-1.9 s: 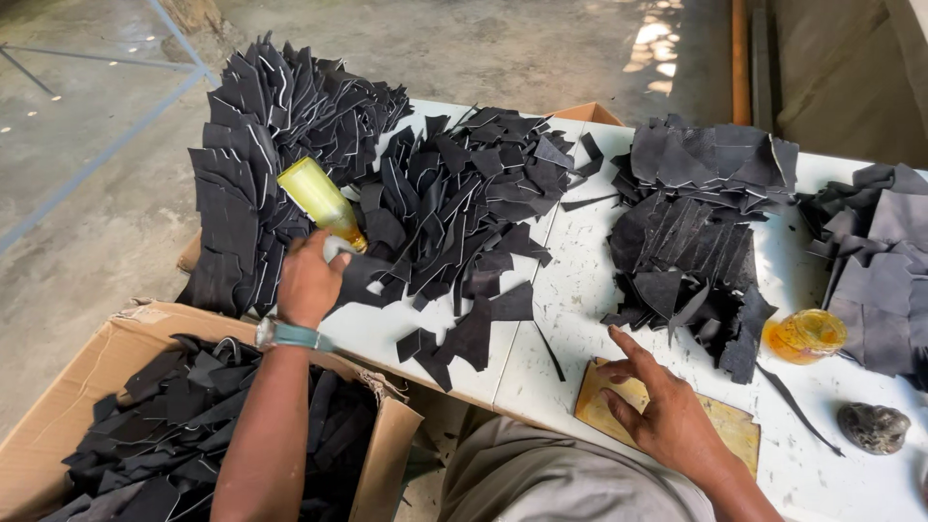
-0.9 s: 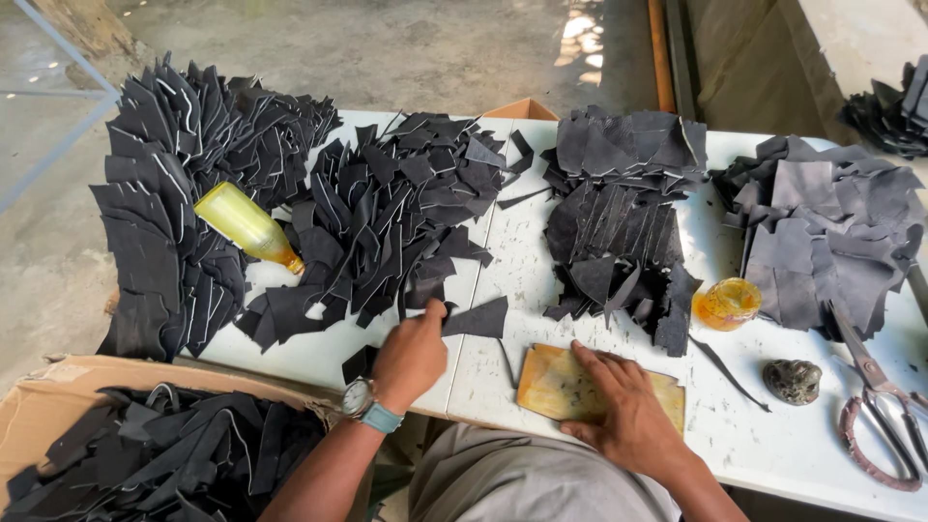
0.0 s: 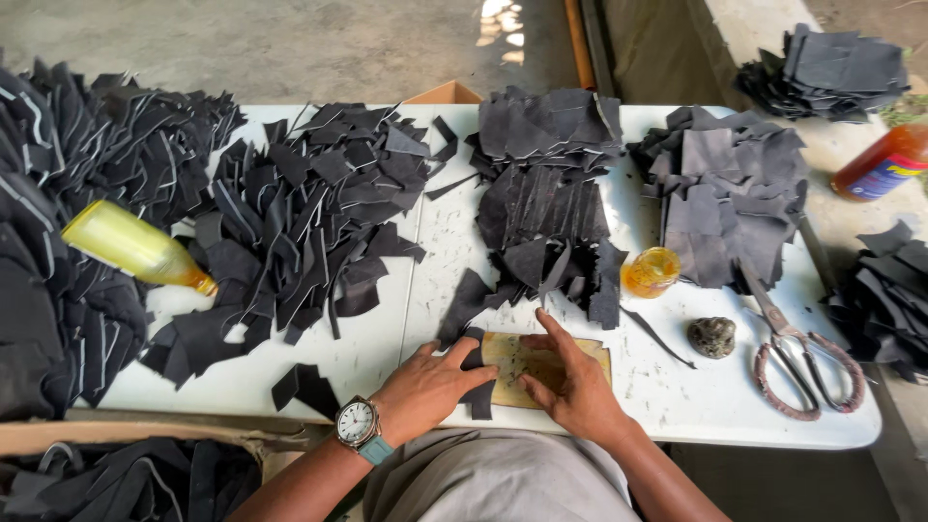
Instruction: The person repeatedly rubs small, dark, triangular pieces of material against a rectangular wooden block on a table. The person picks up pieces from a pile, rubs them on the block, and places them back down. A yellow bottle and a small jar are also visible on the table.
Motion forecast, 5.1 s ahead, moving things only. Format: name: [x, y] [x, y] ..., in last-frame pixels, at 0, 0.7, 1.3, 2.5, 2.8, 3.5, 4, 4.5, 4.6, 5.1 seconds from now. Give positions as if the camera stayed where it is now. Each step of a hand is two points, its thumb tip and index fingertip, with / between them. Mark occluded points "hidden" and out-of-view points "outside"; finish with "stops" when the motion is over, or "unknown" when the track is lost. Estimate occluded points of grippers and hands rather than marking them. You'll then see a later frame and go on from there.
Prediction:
dark angular leather piece: [476, 371] [465, 337] [481, 306] [458, 293] [492, 319] [510, 331] [519, 336] [526, 341] [525, 339] [517, 338]
rectangular wooden block: [542, 371] [553, 380] [604, 359] [577, 370] stops
left hand: [449, 380]/[487, 366] [458, 332]/[463, 332] [457, 292]/[468, 294] [455, 302]/[435, 261] [493, 327]/[493, 304] [503, 324]/[511, 298] [515, 329]/[523, 299] [521, 332]/[533, 302] [522, 331]/[534, 302] [516, 324]/[528, 296]
right hand: [525, 383]/[542, 310] [540, 385]/[557, 291] [608, 333]/[655, 257] [652, 295]/[668, 256] [643, 293]/[659, 269] [667, 304]/[670, 277] [642, 343]/[638, 287] [577, 374]/[569, 303] [577, 367]/[572, 297] [563, 396]/[546, 338]

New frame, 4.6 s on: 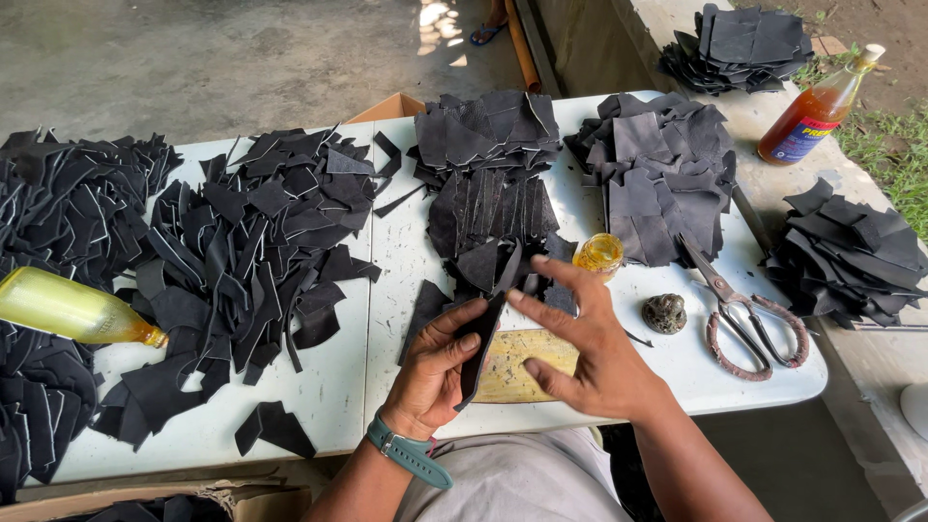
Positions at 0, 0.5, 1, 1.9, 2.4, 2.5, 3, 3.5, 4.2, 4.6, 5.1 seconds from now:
dark angular leather piece: [478, 345] [471, 345] [471, 329] [480, 297] [470, 291] [467, 290] [470, 295] [465, 301] [444, 285] [447, 205] [440, 225]
left hand: [475, 337]/[484, 306] [469, 331]/[478, 302] [466, 323]/[463, 305] [498, 345]/[489, 298] [489, 335]/[469, 271] [487, 334]/[468, 270] [488, 344]/[472, 274] [464, 331]/[466, 277] [429, 299]/[426, 266] [439, 213]/[435, 207] [408, 244]/[432, 237]
right hand: [530, 366]/[516, 298] [520, 397]/[495, 342] [527, 401]/[515, 361] [564, 381]/[526, 303] [524, 404]/[507, 328] [528, 403]/[514, 341] [523, 399]/[512, 346] [528, 441]/[511, 388] [581, 315]/[577, 255] [534, 362]/[536, 307] [514, 366]/[521, 305]

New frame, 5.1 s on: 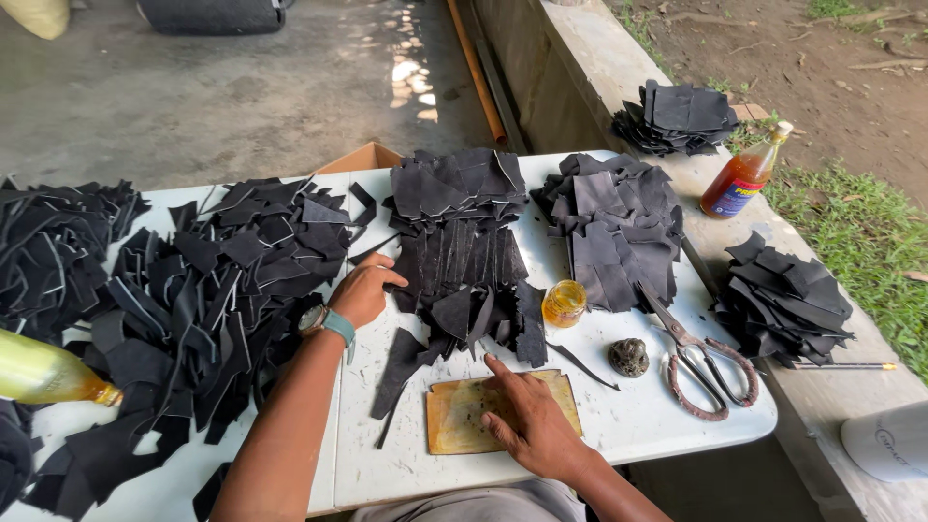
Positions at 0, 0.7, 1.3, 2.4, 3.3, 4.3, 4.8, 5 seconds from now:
dark angular leather piece: [410, 273] [394, 287] stops
dark triangular leather piece: [399, 367] [398, 368] [376, 365] [430, 412] [459, 410] [441, 406] [446, 394] [453, 375]
left hand: [378, 292]/[402, 285] [410, 396]/[386, 355] [364, 378]/[352, 341] [432, 409]/[426, 374] [449, 397]/[457, 361] [431, 404]/[437, 360] [439, 405]/[439, 370] [449, 400]/[446, 358]
right hand: [487, 418]/[492, 354] [479, 438]/[479, 367] [571, 324]/[576, 305] [587, 336]/[581, 313] [498, 403]/[491, 338] [576, 337]/[577, 307] [547, 336]/[552, 305] [533, 458]/[481, 362]

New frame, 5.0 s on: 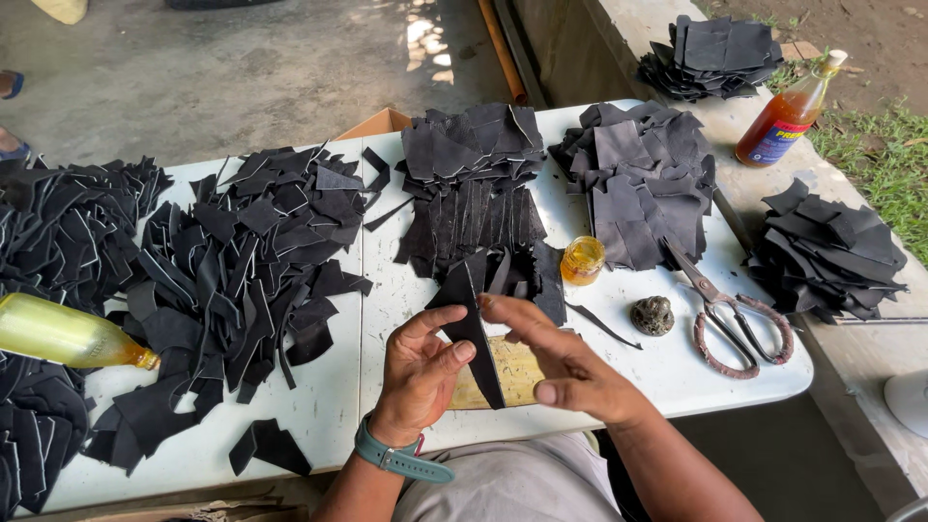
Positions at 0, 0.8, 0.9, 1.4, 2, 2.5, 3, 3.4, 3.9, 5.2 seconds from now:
dark triangular leather piece: [468, 326] [435, 304] [441, 308] [451, 319] [457, 346] [421, 309] [411, 231] [412, 249] stops
long dark leather strip: [339, 278] [339, 278] [339, 278] [339, 278] [339, 278] [339, 278] [339, 278] [340, 281] [342, 284] [390, 356]
left hand: [465, 351]/[462, 312] [447, 344]/[427, 274] [449, 350]/[433, 280] [455, 362]/[448, 292] [454, 383]/[455, 309] [416, 327]/[411, 287] [391, 249]/[402, 241] [387, 264]/[414, 251] [349, 309]/[353, 292] [354, 342]/[362, 294]
right hand: [544, 400]/[494, 311] [508, 422]/[483, 375] [511, 423]/[493, 366] [508, 391]/[488, 343] [503, 403]/[468, 354] [579, 293]/[576, 240] [531, 370]/[523, 315] [511, 395]/[498, 338] [515, 418]/[500, 338] [582, 331]/[590, 284]

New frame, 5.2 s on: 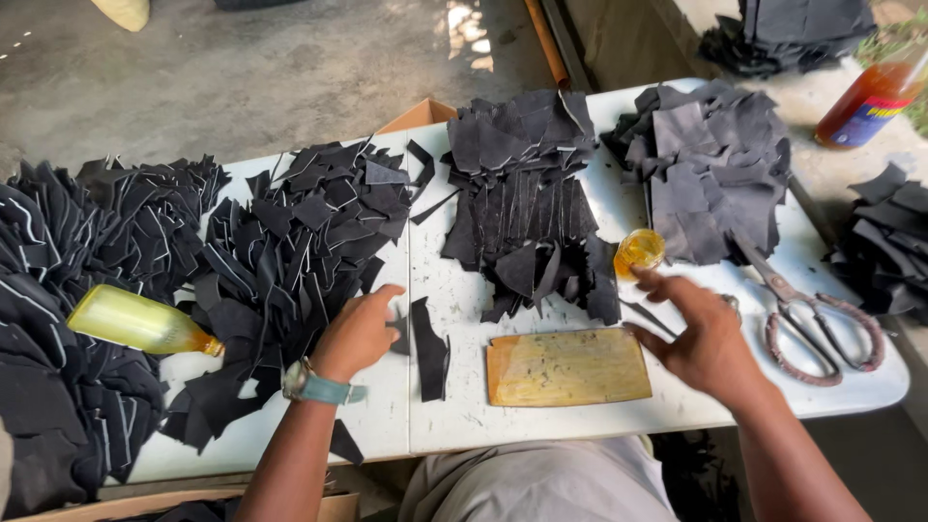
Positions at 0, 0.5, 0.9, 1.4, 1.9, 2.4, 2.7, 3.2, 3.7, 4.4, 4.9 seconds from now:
long dark leather strip: [429, 348] [426, 329] [486, 347] [485, 369] [522, 380] [524, 391] [518, 381] [515, 378] [511, 302] [494, 286] [495, 297]
left hand: [394, 333]/[402, 286] [425, 332]/[421, 317] [467, 337]/[457, 305] [482, 357]/[473, 341] [527, 358]/[531, 316] [530, 351]/[538, 305] [520, 338]/[529, 293] [518, 336]/[524, 295] [519, 354]/[516, 309] [509, 348]/[492, 275] [500, 351]/[494, 283]
right hand: [627, 330]/[637, 281] [635, 287]/[632, 260] [657, 282]/[653, 250] [662, 289]/[656, 259] [630, 396]/[596, 333] [593, 382]/[566, 314] [576, 419]/[544, 362] [566, 396]/[544, 331] [535, 381]/[560, 294] [545, 397]/[531, 334] [558, 441]/[538, 400]

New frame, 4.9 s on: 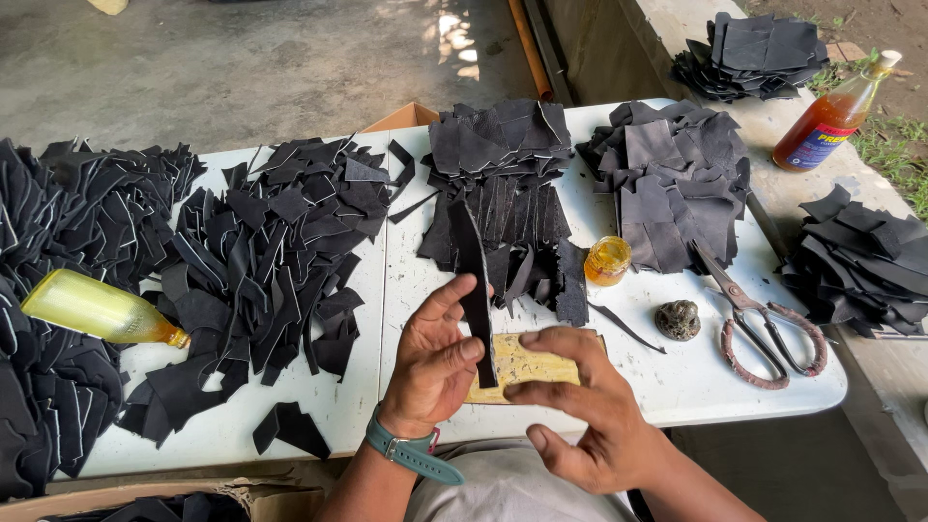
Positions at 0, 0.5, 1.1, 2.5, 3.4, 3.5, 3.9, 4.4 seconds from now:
long dark leather strip: [474, 293] [476, 298] [482, 311] [493, 379] [452, 281] [437, 249] [444, 228] [443, 226]
left hand: [477, 346]/[473, 280] [477, 350]/[474, 284] [477, 347]/[482, 301] [488, 362]/[498, 309] [452, 291]/[430, 245] [428, 268]/[412, 232] [430, 219]/[433, 216] [368, 246]/[372, 221]
right hand: [532, 433]/[513, 393] [526, 437]/[507, 398] [531, 438]/[506, 387] [554, 385]/[531, 336] [548, 407]/[528, 370] [560, 387]/[544, 350] [576, 365]/[568, 325] [554, 385]/[548, 323]

